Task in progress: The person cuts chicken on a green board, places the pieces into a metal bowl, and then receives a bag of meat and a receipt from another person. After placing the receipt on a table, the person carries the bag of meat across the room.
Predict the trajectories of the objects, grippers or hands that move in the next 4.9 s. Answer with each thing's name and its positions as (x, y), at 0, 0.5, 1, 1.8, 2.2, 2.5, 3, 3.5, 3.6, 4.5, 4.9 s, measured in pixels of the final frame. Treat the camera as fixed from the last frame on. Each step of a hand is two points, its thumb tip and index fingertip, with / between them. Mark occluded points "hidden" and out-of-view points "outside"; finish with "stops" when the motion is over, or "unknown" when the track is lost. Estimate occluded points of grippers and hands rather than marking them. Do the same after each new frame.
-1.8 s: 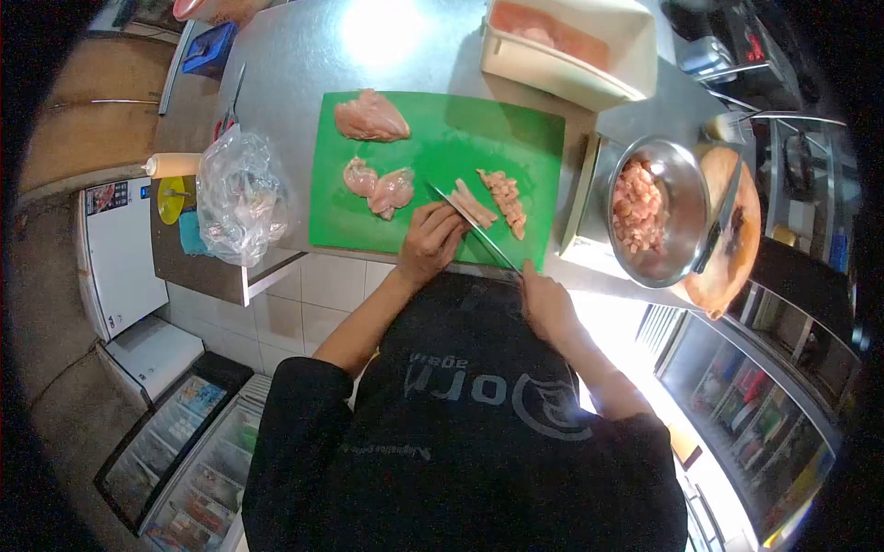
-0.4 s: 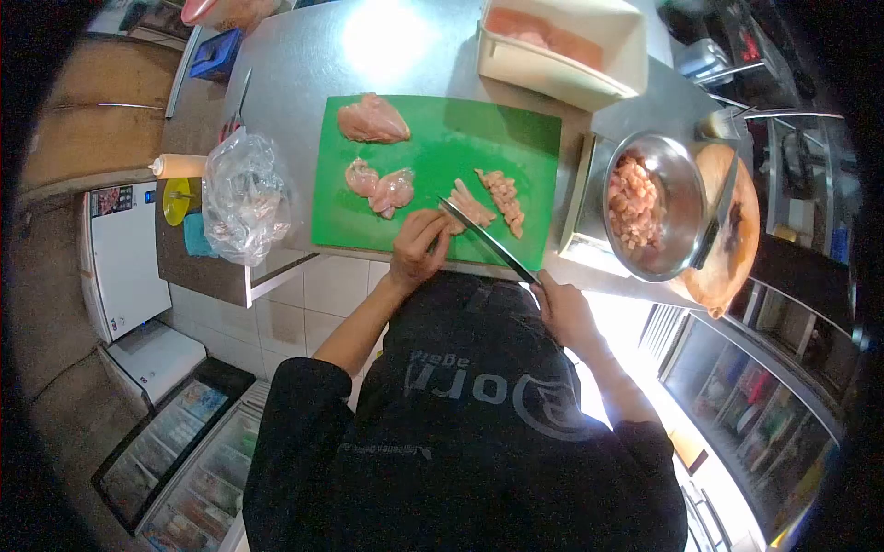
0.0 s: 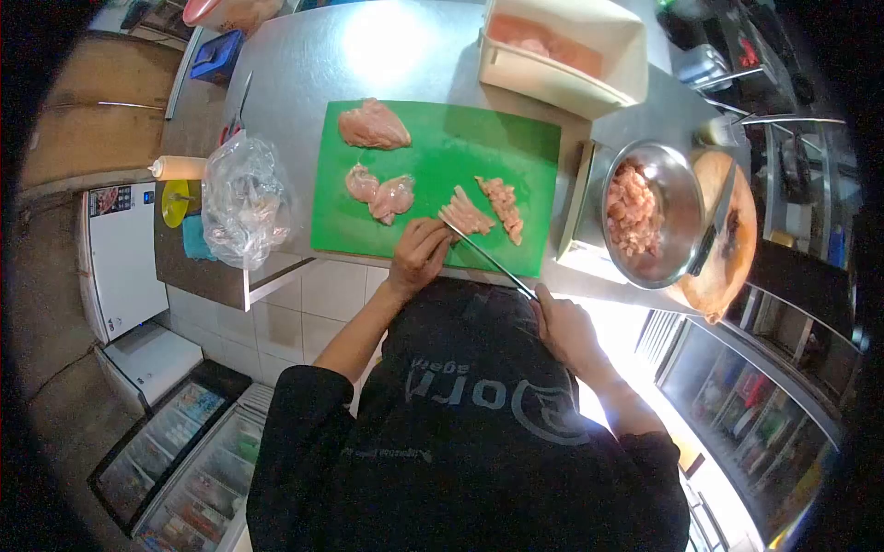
long kitchen knife with black handle: (503, 269) (476, 249) (533, 297) (530, 273) (529, 266) (529, 262) (533, 263) (531, 267) (527, 273) (521, 268) (507, 257)
raw chicken strips: (463, 215) (463, 215) (464, 216) (471, 225) stops
left hand: (448, 236)/(448, 229) (448, 236)/(449, 229) (439, 235)/(448, 218) (462, 236)/(471, 211) (474, 239)/(483, 211) (473, 245)/(467, 222) (479, 234)/(479, 213) (474, 238)/(475, 216) (478, 235)/(477, 215) stops
right hand: (534, 301)/(544, 297) (512, 282)/(516, 270) (561, 328)/(564, 328) (555, 310)/(558, 307) (554, 306)/(558, 304) (555, 306)/(559, 304) (558, 302)/(561, 301) (556, 304)/(560, 302) (553, 308)/(558, 304) (544, 307)/(550, 298) (532, 291)/(536, 278)

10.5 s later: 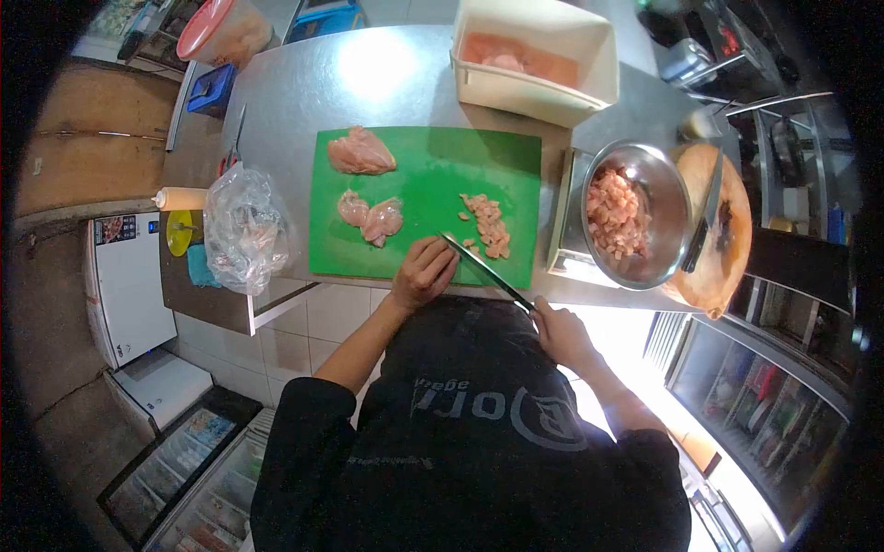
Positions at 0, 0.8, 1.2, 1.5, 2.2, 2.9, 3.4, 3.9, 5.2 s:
long kitchen knife with black handle: (503, 284) (495, 288) (471, 269) (504, 286) (493, 291) (484, 286) (479, 274) (495, 273) (527, 269)
raw chicken strips: (452, 250) (440, 255) (445, 250) (441, 253) (434, 258) (438, 256) (451, 256) (449, 258) hidden
left hand: (453, 255)/(453, 248) (446, 258)/(445, 250) (450, 260)/(448, 250) (444, 254)/(442, 248) (435, 264)/(428, 252) (438, 259)/(435, 252) (452, 263)/(450, 256) (449, 258)/(438, 242) (464, 239)/(462, 218)
right hand: (535, 312)/(539, 302) (528, 317)/(534, 313) (500, 297)/(506, 288) (541, 317)/(546, 305) (527, 323)/(531, 315) (515, 316)/(523, 308) (509, 315)/(515, 303) (523, 303)/(530, 297) (553, 307)/(563, 294)

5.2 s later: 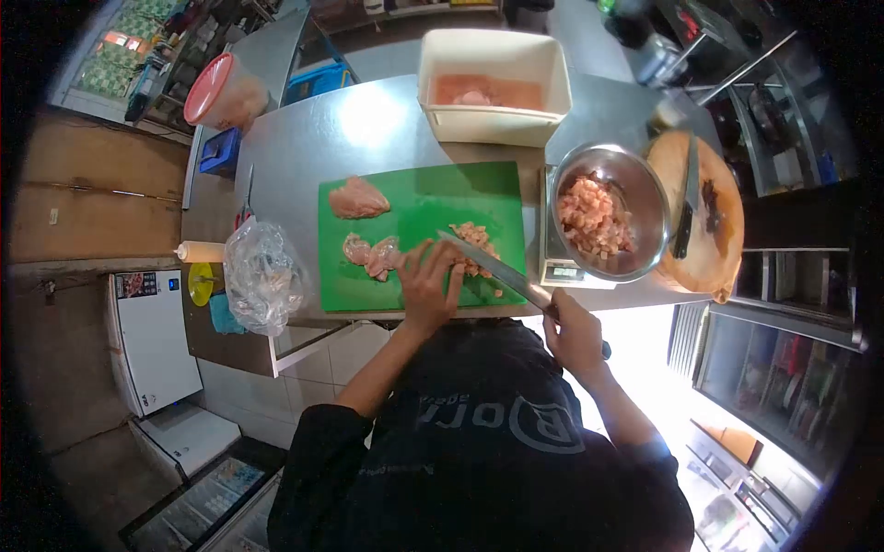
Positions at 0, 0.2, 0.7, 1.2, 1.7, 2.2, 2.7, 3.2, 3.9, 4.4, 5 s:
long kitchen knife with black handle: (515, 282) (522, 287) (529, 296) (531, 274) (522, 273) (505, 265) (484, 262) (540, 230) (658, 244) (644, 246) (651, 248)
pile of diced raw chicken: (475, 248) (475, 248) (478, 251) (477, 248) (478, 251) (479, 251) (461, 240) (511, 204) (627, 210) (604, 217) (604, 217)
left hand: (452, 261)/(447, 243) (467, 262)/(462, 244) (455, 252)/(451, 244) (482, 267)/(480, 258) (475, 239)/(474, 214) (481, 237)/(469, 212) (479, 224)/(462, 203) (534, 191)/(517, 155) (661, 193)/(650, 177) (625, 182)/(620, 175) (623, 189)/(621, 176)
right hand: (546, 313)/(553, 299) (549, 312)/(556, 299) (549, 324)/(559, 322) (551, 304)/(560, 304) (540, 295)/(544, 301) (520, 290)/(519, 286) (493, 283)/(493, 280) (542, 285)/(541, 281) (656, 291)/(660, 292) (644, 291)/(655, 286) (650, 294)/(660, 295)

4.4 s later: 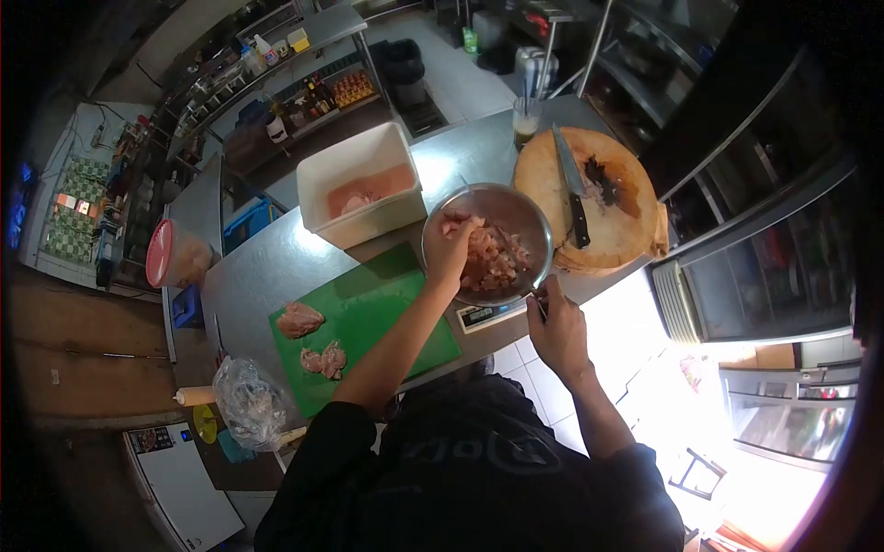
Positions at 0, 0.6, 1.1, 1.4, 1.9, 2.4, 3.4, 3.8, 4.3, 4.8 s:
long kitchen knife with black handle: (514, 261) (521, 259) (472, 290) (446, 329) (442, 343) (464, 352) (467, 339) (474, 346) (464, 353) (462, 346)
left hand: (475, 216)/(470, 213) (477, 223)/(474, 213) (410, 285)/(410, 284) (409, 320)/(400, 321) (403, 326)/(397, 327) (393, 326)/(385, 325) (399, 328)/(394, 323) (401, 321)/(396, 317) (472, 258)/(471, 228) (322, 332)/(315, 329)
right hand: (533, 298)/(542, 288) (541, 297)/(551, 293) (509, 338)/(514, 332) (477, 354)/(479, 345) (476, 360)/(477, 353) (504, 375)/(499, 360) (502, 362)/(503, 360) (507, 369)/(508, 364) (498, 378)/(499, 370) (495, 371)/(493, 356)

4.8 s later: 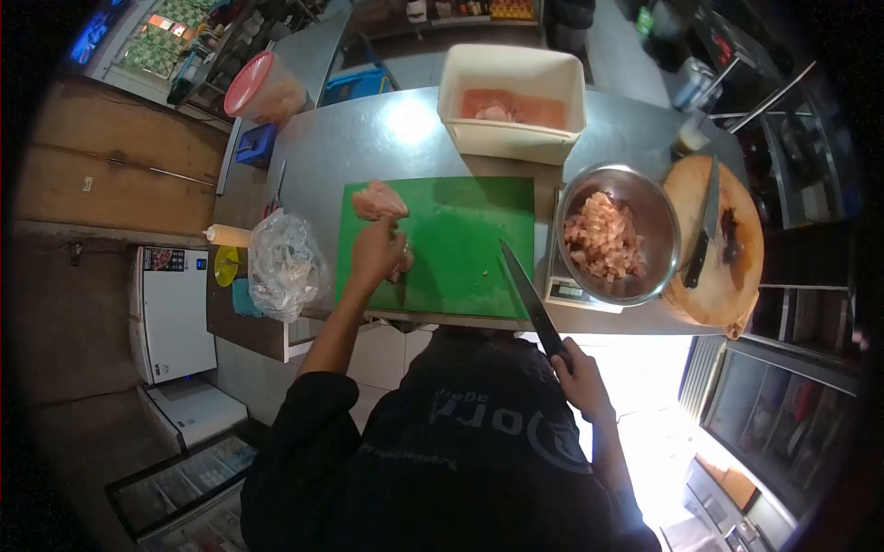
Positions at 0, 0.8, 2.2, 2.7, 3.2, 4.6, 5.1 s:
long kitchen knife with black handle: (537, 313) (534, 293) (531, 300) (524, 293) (511, 287) stops
small raw chicken piece: (401, 261) (464, 248) (491, 265) (492, 264) (489, 263) stops
left hand: (403, 229)/(395, 222) (462, 243)/(465, 239) (492, 265)/(493, 256) (488, 268)/(489, 256) (488, 269)/(492, 255) (484, 271)/(485, 261) (479, 291)/(481, 278)
right hand: (556, 356)/(560, 339) (552, 336)/(557, 323) (554, 343)/(556, 324) (545, 326)/(550, 315) (535, 329)/(537, 311) (527, 319)/(533, 310) (526, 320)/(533, 313)

